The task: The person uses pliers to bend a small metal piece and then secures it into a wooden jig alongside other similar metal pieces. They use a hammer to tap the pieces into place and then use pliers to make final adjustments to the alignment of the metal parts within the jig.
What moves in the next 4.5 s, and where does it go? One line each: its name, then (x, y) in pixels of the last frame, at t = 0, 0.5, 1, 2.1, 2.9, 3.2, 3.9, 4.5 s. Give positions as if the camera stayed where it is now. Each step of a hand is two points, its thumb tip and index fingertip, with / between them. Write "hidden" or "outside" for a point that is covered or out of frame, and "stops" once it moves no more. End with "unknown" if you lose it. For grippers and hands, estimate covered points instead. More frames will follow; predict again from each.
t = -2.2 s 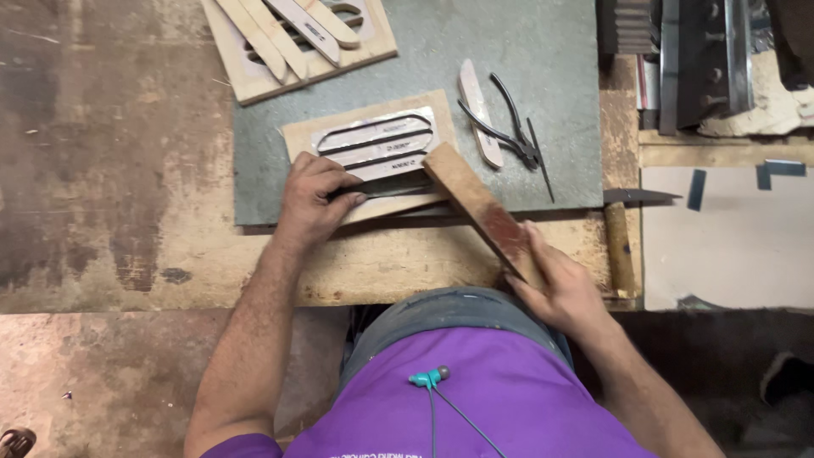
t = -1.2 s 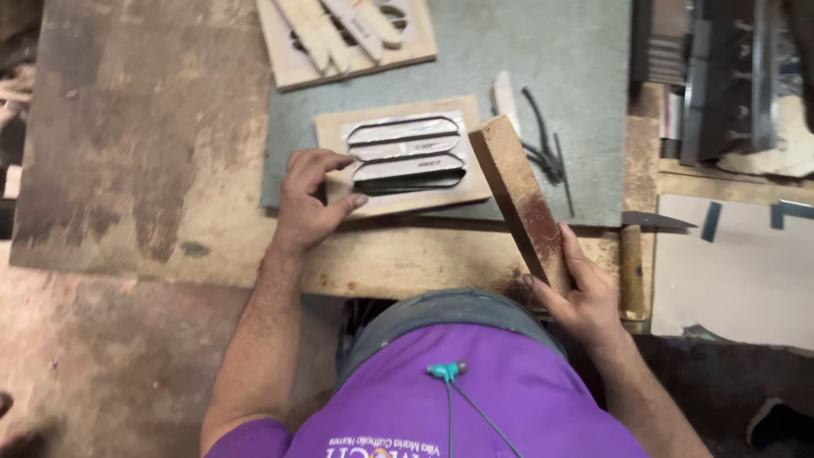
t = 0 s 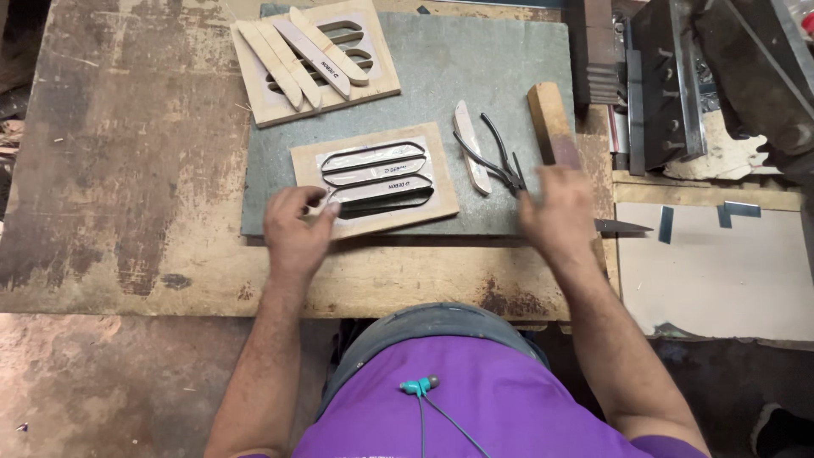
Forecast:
long wooden block with red stain: (560, 153) (554, 166) (554, 166) (554, 166) (554, 166) (554, 166) (547, 163) (469, 202)
rounded wooden insert strip: (472, 148) (456, 145) (402, 203) (366, 207) (371, 207) (384, 210) (396, 196) (399, 192)
left hand: (335, 205)/(325, 194) (314, 222)/(297, 198) (366, 244)/(346, 212) (343, 209)/(332, 200) (344, 202)/(334, 205) (340, 200)/(331, 199) (347, 201)/(334, 211) (345, 201)/(333, 213)
right hand: (522, 196)/(538, 172) (474, 179)/(474, 155) (443, 206)/(432, 191) (413, 211)/(393, 201) (403, 232)/(401, 208) (445, 219)/(444, 180) (537, 214)/(551, 197) (471, 246)/(496, 195)

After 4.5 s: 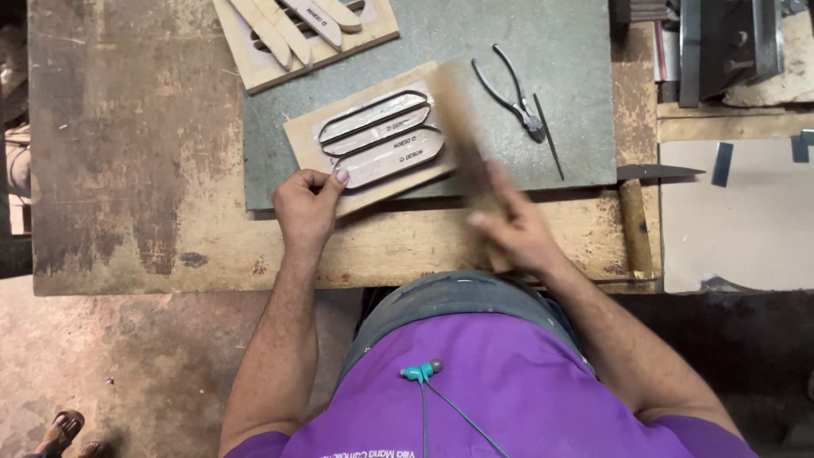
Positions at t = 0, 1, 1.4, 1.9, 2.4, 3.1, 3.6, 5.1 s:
plywood jig with curved metal blades: (374, 137) (373, 146) (372, 142) (389, 131) (386, 128) (390, 128) (389, 135) (406, 146)
long wooden block with red stain: (471, 165) (452, 175) (454, 148) (414, 189) (409, 179) (469, 164) (507, 130) (573, 105)
rounded wooden insert strip: (394, 160) (387, 172) (396, 162) (419, 140) (417, 137) (400, 157) (408, 153) (425, 168)
left hand: (341, 174)/(331, 188) (340, 174)/(330, 187) (353, 179)/(348, 191) (348, 190)/(336, 196) (344, 187)/(333, 194) (345, 187)/(334, 193) (343, 191)/(335, 199) (377, 226)/(322, 151)
right hand: (477, 214)/(504, 154) (482, 228)/(487, 159) (481, 220)/(499, 148) (474, 240)/(455, 180) (464, 239)/(450, 175) (507, 220)/(506, 153) (515, 206)/(538, 147) (656, 222)/(676, 221)

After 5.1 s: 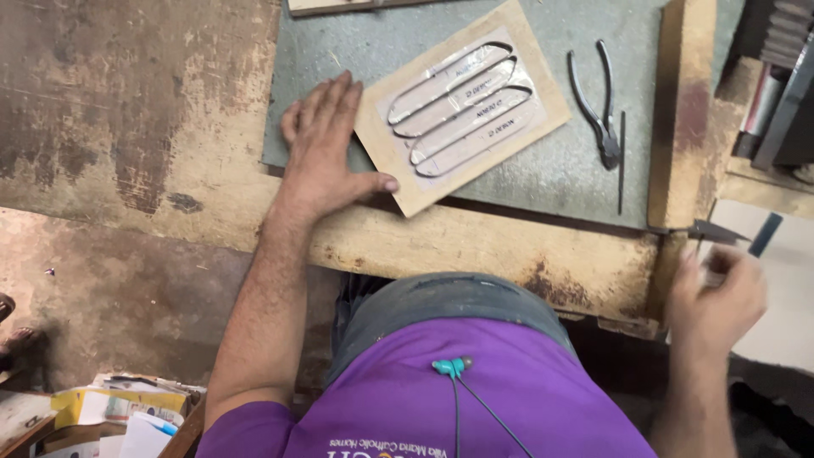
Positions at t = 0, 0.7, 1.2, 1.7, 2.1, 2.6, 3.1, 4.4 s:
hammer with wooden handle: (689, 247) (728, 313) (516, 201) (493, 189) (491, 184) (617, 169) (607, 150) (488, 179)
left hand: (399, 194)/(353, 82) (407, 210)/(371, 84) (410, 208)/(386, 87) (415, 205)/(388, 89) (415, 205)/(392, 89) (399, 206)/(390, 84) (398, 203)/(390, 85) (402, 198)/(392, 78)
right hand: (688, 260)/(708, 264) (729, 316)/(751, 293) (519, 262)/(543, 229) (517, 251)/(524, 211) (512, 244)/(524, 202) (589, 239)/(637, 203) (589, 231)/(598, 214) (506, 248)/(522, 205)

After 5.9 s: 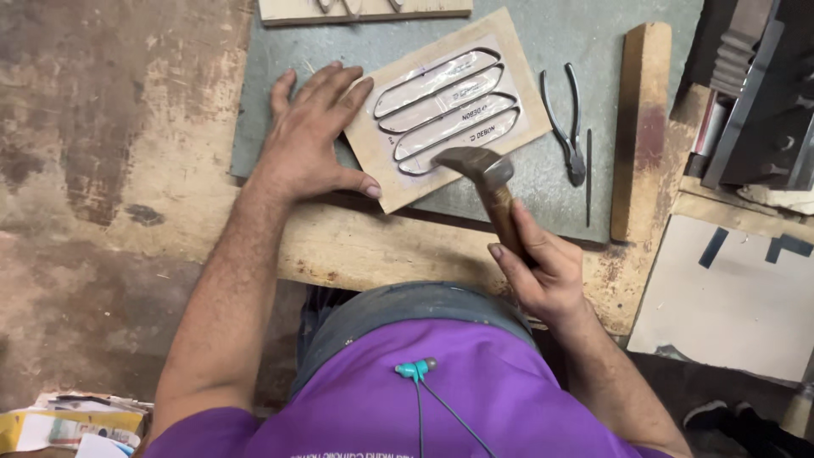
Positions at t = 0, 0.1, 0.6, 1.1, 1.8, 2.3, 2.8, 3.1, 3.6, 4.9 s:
plywood jig with curved metal blades: (446, 109) (444, 115) (439, 91) (435, 74) (402, 56) (425, 54) (431, 95) (423, 97) (427, 87) (444, 109)
rounded wooden insert strip: (462, 141) (460, 146) (464, 128) hidden hidden hidden (443, 136) (447, 135) (456, 126) (457, 144)
hammer with wooden handle: (488, 182) (505, 190) (672, 214) (701, 267) (627, 230) (620, 223) (623, 217) (617, 213) (535, 186) (428, 209)
left hand: (377, 206)/(367, 82) (382, 206)/(370, 86) (416, 180)/(422, 168) (389, 64)/(382, 45) (334, 57)/outside (329, 75)/(359, 22) (420, 177)/(415, 144) (433, 173)/(431, 145) (447, 164)/(439, 150) (369, 166)/(370, 105)
right hand: (495, 249)/(518, 205) (506, 253)/(535, 209) (597, 274)/(622, 236) (599, 300)/(622, 248) (561, 271)/(577, 230) (552, 265)/(578, 224) (576, 264)/(618, 218) (562, 257)/(614, 227) (527, 241)/(561, 204) (462, 258)/(466, 215)

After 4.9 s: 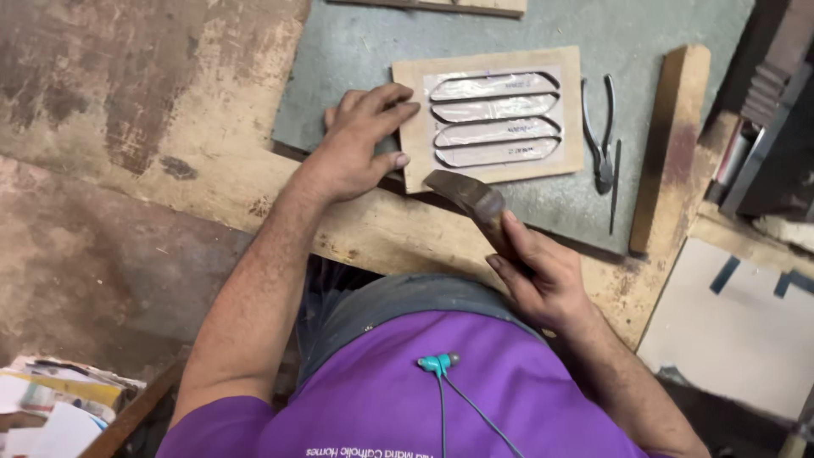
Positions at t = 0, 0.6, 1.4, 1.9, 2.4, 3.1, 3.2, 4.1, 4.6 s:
plywood jig with curved metal blades: (490, 120) (471, 112) (484, 131) (485, 137) (485, 146) (486, 150) stops
rounded wooden insert strip: (497, 154) (493, 131) (501, 150) (504, 162) (501, 165) (503, 166) (503, 166) (504, 168) (504, 179)
hammer with wooden handle: (481, 207) (528, 280) (502, 257) stops
metal pliers: (599, 137) (599, 137) (599, 134) (584, 194) (512, 181) (505, 190) stops
left hand: (409, 166)/(418, 108) (438, 221)/(402, 139) (438, 227)/(410, 106) (451, 240)/(410, 132) (452, 241)/(411, 141) (457, 244)/(412, 146) (457, 244)/(412, 146) (454, 249)/(411, 147) (439, 246)/(419, 137)
right hand: (493, 263)/(507, 220) (545, 312)/(535, 281) (588, 163)/(596, 153) (588, 216)/(595, 203) (544, 222)/(561, 177) (535, 216)/(558, 205) (532, 222)/(555, 195) (533, 218)/(557, 198) (535, 227)/(559, 201)

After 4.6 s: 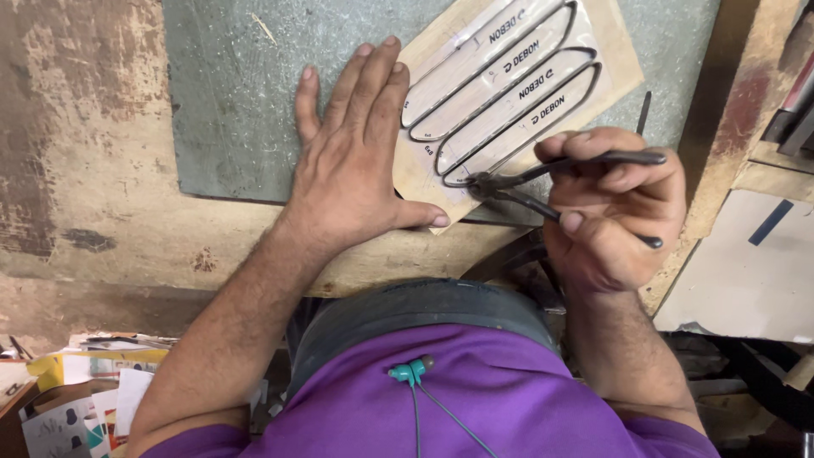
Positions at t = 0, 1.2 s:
metal pliers: (541, 187) (518, 213)
left hand: (441, 226)/(395, 70) (464, 229)/(390, 94)
right hand: (575, 215)/(619, 186) (543, 255)/(607, 225)

